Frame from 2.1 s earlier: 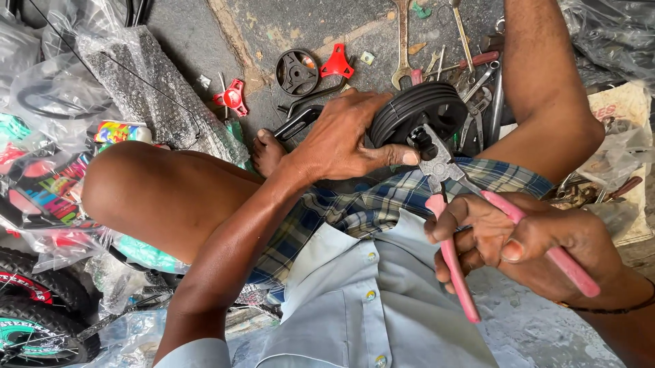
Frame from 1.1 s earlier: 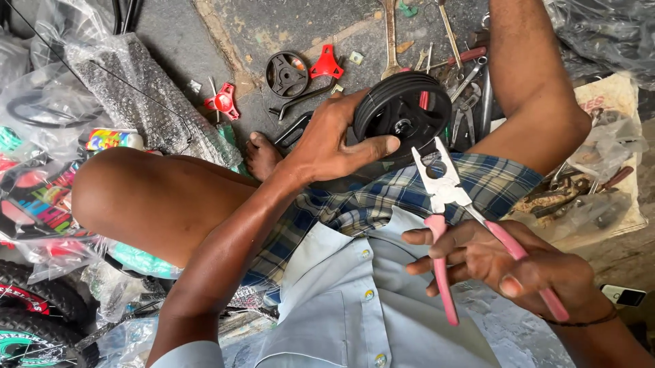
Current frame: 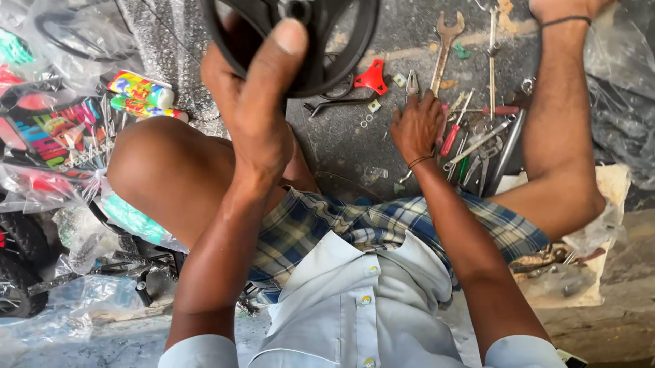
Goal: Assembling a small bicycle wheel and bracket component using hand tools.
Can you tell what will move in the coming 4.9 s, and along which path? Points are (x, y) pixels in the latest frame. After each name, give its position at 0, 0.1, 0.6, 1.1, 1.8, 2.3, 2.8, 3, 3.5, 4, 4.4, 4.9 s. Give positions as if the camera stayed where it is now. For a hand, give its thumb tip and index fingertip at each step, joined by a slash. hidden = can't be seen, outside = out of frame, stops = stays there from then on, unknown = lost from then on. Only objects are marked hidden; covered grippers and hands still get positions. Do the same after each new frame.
black training wheel with attached bracket: (292, 26) (330, 45) (418, 80) (466, 128) (480, 149) (483, 150) (487, 177) (475, 180) (464, 183) (443, 148) (445, 176) (446, 192)
pink-handled pliers: (412, 90) (413, 92) (418, 108) stops
red three-pronged hub cap: (372, 78) (383, 96) (518, 83) (483, 155) (498, 188) (500, 202) (485, 226) (467, 211) (454, 211) (449, 178) (450, 200) (462, 200)
left hand: (298, 30)/(303, 40) (321, 49)/(326, 42) (364, 64)/(382, 101) (442, 117)/(430, 134) (468, 217)/(451, 130) (468, 220)/(452, 128) (460, 231)/(457, 150) (450, 230)/(449, 157) (464, 258)/(463, 160) (461, 183)/(446, 144) (459, 224)/(451, 166) (469, 236)/(443, 186)
right hand: (396, 112)/(409, 100) (387, 101)/(399, 88) (492, 110)/(532, 87) (472, 171)/(508, 156) (521, 167)/(545, 145) (531, 177)/(542, 158) (499, 195)/(531, 133) (482, 200)/(497, 145) (461, 204)/(484, 152) (479, 188)/(509, 129) (456, 197)/(492, 145) (461, 207)/(479, 169)

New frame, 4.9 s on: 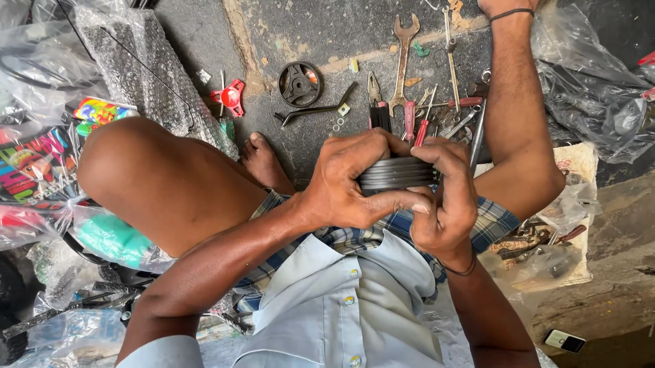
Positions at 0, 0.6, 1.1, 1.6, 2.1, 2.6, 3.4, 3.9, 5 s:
black training wheel with attached bracket: (397, 175) (394, 158) (398, 171) (397, 147) (95, 260) hidden hidden hidden hidden
red three-pronged hub cap: (404, 174) (414, 172) (397, 187) (219, 236) (107, 266) hidden hidden hidden hidden
black bent metal bracket with bolt: (318, 108) (318, 108) (318, 108) (318, 108) (318, 108) (303, 105) (278, 167) (286, 179) (275, 186)
small metal washer: (336, 128) (336, 128) (336, 128) (336, 128) (336, 128) (336, 128) hidden hidden (343, 158)
left hand: (422, 213)/(394, 169) (411, 182)/(394, 146) (419, 222)/(395, 159) (423, 184)/(398, 134) (137, 232)/(99, 237) (161, 181)/(165, 176) (303, 168)/(275, 145) (314, 166)/(309, 163) (351, 185)/(344, 170)
right hand: (412, 187)/(425, 150) (402, 173)/(420, 126) (408, 187)/(427, 143) (419, 169)/(432, 119) (385, 126)/(391, 114) (336, 98)/(329, 95) (348, 133)/(339, 122) (349, 138)/(348, 130) (360, 155)/(355, 149)

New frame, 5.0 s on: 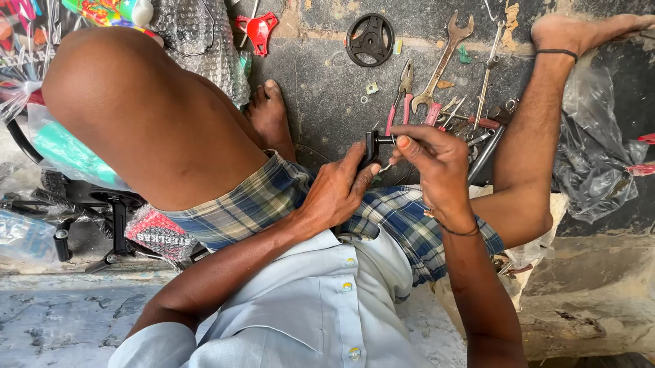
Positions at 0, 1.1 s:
black bent metal bracket with bolt: (369, 153) (348, 125)
black plastic spoked wheel: (369, 40) (399, 77)
left hand: (375, 168)/(369, 150) (360, 150)/(352, 140)
right hand: (400, 141)/(393, 133) (413, 93)/(399, 42)

